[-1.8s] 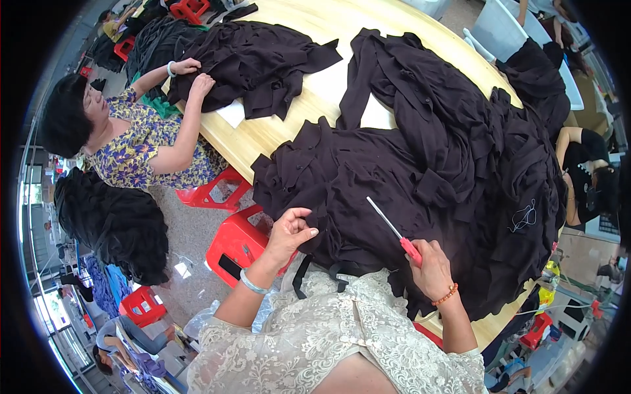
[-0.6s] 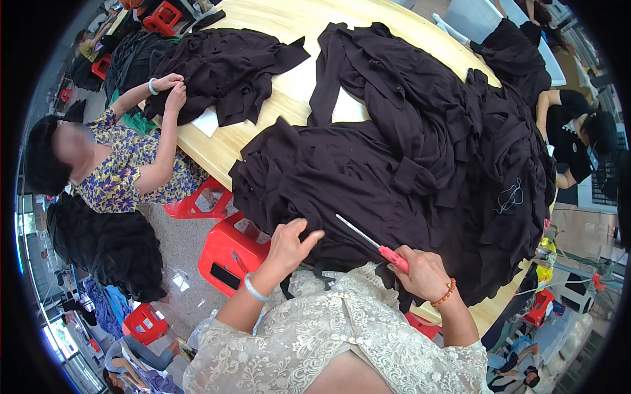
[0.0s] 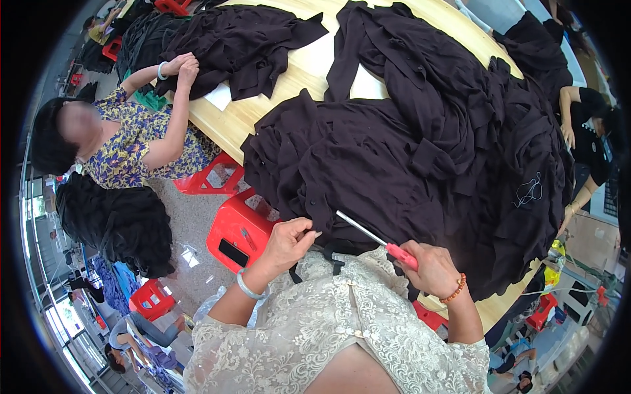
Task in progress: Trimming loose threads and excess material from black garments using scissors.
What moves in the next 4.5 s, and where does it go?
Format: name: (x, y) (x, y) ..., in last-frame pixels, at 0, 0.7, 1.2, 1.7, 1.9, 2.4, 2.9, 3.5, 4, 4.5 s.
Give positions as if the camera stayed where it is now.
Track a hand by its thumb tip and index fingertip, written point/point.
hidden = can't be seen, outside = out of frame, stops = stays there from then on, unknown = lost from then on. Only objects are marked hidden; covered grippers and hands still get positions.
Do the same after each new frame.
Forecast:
red-handled tool with long metal tip: (392, 249) (383, 249) (388, 243) (376, 249) (380, 238) (373, 243) (434, 206) (419, 188) (360, 207) (459, 161)
black buttoned garment: (360, 182) (355, 186) (362, 179) (361, 183) (361, 180) (375, 180) (389, 131) (431, 69) stops
black buttoned garment: hidden hidden hidden hidden hidden hidden hidden (351, 161) (337, 165) (361, 173)
left hand: (313, 239)/(311, 237) (284, 220)/(272, 202) (303, 190)/(311, 187) (312, 204)/(318, 195) (317, 172)/(320, 168) (309, 169)/(307, 147) (201, 28)/outside (299, 126)/(289, 106) (261, 166)/(260, 165) (304, 190)/(298, 175)
right hand: (403, 264)/(404, 253) (391, 264)/(393, 252) (394, 258)/(397, 245) (386, 264)/(388, 250) (389, 255)/(391, 242) (382, 262)/(389, 250) (433, 218)/(444, 215) (412, 207)/(424, 211) (374, 230)/(378, 219) (455, 185)/(465, 188)

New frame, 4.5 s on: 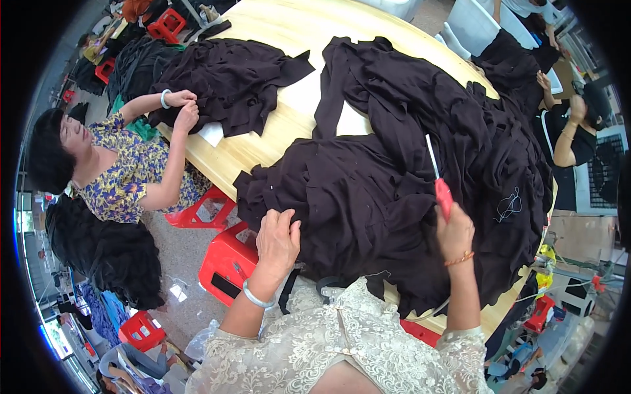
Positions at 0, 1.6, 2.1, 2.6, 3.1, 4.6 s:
red-handled tool with long metal tip: (441, 187) (354, 257) (439, 202) (378, 258) (359, 254) (370, 265)
left hand: (298, 225)/(291, 210) (307, 157)/(311, 159) (311, 226)/(308, 207) (304, 224)/(302, 217) (304, 226)/(306, 223) (301, 235)/(298, 228)
right hand: (438, 210)/(448, 212) (371, 266)/(369, 251) (441, 221)/(444, 209) (382, 270)/(387, 255) (363, 271)/(376, 262) (376, 281)/(384, 269)

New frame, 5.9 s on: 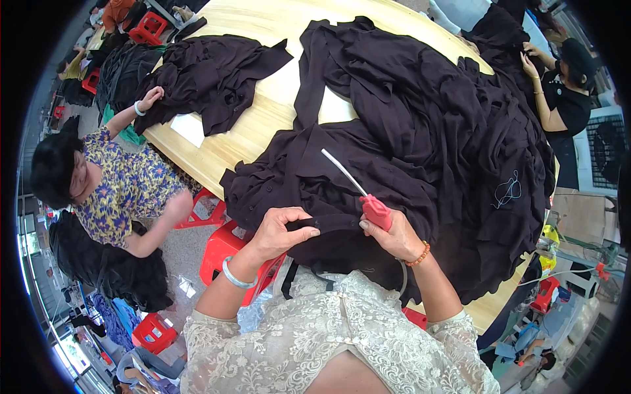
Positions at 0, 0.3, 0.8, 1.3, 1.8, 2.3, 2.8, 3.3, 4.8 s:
red-handled tool with long metal tip: (372, 204) (390, 239) (382, 257) (372, 264) (376, 271) (341, 235) (512, 106) (357, 221) (350, 246)
black buttoned garment: (350, 197) (352, 193) (353, 192) (348, 195) (358, 197) (346, 187) (457, 31) (403, 81) (403, 81)
black buttoned garment: hidden hidden hidden hidden hidden hidden (314, 184) (315, 188) (312, 198)
left hand: (316, 233)/(314, 228) (314, 226)/(312, 221) (312, 225)/(309, 222) (309, 225)/(306, 220) (323, 210)/(319, 207) (216, 70)/(214, 58) outside (271, 211)/(263, 200) (281, 255)/(279, 249)
right hand: (363, 224)/(366, 223) (386, 256)/(393, 245) (384, 275)/(396, 265) (378, 280)/(387, 269) (378, 286)/(387, 274) (340, 255)/(347, 251) (499, 122)/(509, 118) (361, 236)/(362, 216) (354, 261)/(353, 242)

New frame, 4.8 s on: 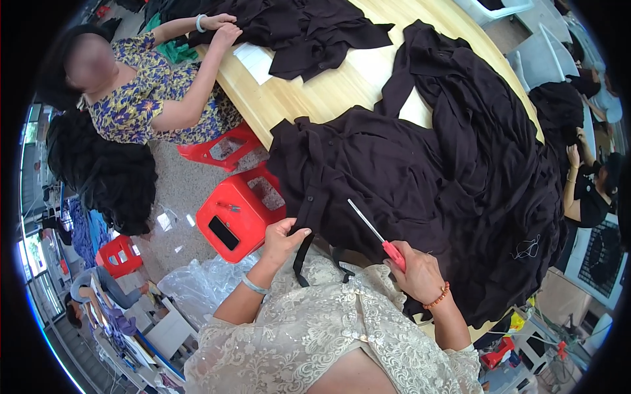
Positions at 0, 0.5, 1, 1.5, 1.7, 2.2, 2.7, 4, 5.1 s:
red-handled tool with long metal tip: (389, 248) (375, 263) (373, 265) (357, 231) (349, 227) (445, 241) (446, 250) (417, 244) (394, 226)
black buttoned garment: (365, 187) (368, 192) (373, 187) (375, 191) (379, 193) (381, 200) (389, 197) (406, 196) (396, 188)
left hand: (309, 231)/(308, 224) (322, 232)/(318, 223) (320, 224)/(319, 219) (307, 211)/(303, 201) (286, 204)/(281, 190) (332, 258)/(329, 252) (354, 214)/(354, 210) (367, 173)/(372, 180) (338, 160)/(351, 168)
right hand: (388, 263)/(394, 246) (381, 278)/(383, 261) (379, 280)/(385, 267) (347, 251)/(363, 228) (355, 242)/(360, 226) (438, 263)/(447, 243) (441, 269)/(447, 250) (412, 259)/(421, 246) (392, 242)/(406, 236)

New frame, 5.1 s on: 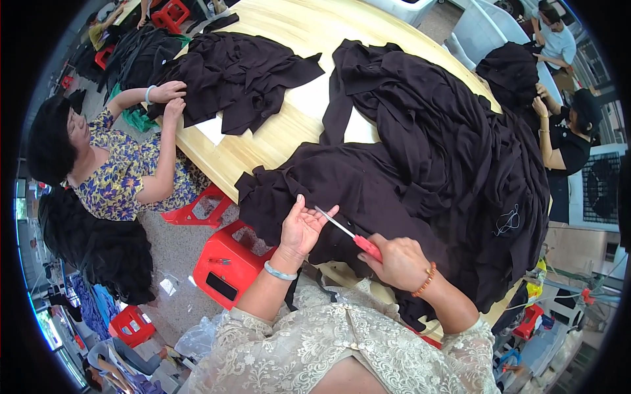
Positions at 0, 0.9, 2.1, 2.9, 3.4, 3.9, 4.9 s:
red-handled tool with long metal tip: (361, 241) (392, 251) (397, 264) (396, 285) (456, 219) (501, 151) (372, 244)
black buttoned garment: (350, 207) (350, 215) (353, 217) (354, 218) (335, 229) (454, 78) (432, 114)
left hand: (296, 196)/(309, 200) (317, 206)/(320, 201) (340, 226)/(341, 224) (333, 265)/(334, 255) (217, 281)/(194, 233) (351, 4)/outside (300, 199)/(284, 186)
right hand: (363, 257)/(376, 248) (386, 265)/(394, 252) (393, 278)/(400, 263) (394, 296)/(397, 282) (377, 264)/(379, 250) (492, 163)/(499, 162) (381, 260)/(386, 248)

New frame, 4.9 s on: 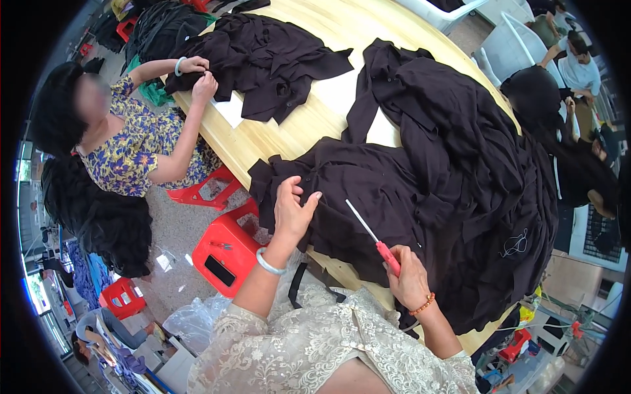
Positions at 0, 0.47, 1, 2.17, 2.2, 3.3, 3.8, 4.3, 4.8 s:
red-handled tool with long metal tip: (383, 248) (382, 254) (381, 244) (419, 237) (419, 238) (416, 284) (470, 235) (515, 179) (410, 194)
black buttoned garment: (355, 207) (360, 201) (360, 207) (369, 213) (370, 214) (367, 209) (372, 229) (491, 99) (457, 132)
left hand: (317, 194)/(301, 179) (326, 208)/(333, 203) (351, 214)/(354, 214) (362, 244)/(366, 241) (364, 241)/(368, 239) (370, 223)/(365, 230) (346, 258)/(380, 219) (419, 6)/outside (298, 232)/(282, 214)
right hand: (389, 264)/(395, 254) (392, 272)/(394, 258) (388, 264)/(394, 254) (416, 255)/(422, 244) (416, 257)/(423, 245) (419, 300)/(429, 295) (377, 279)/(377, 264) (510, 195)/(515, 194) (398, 222)/(410, 213)

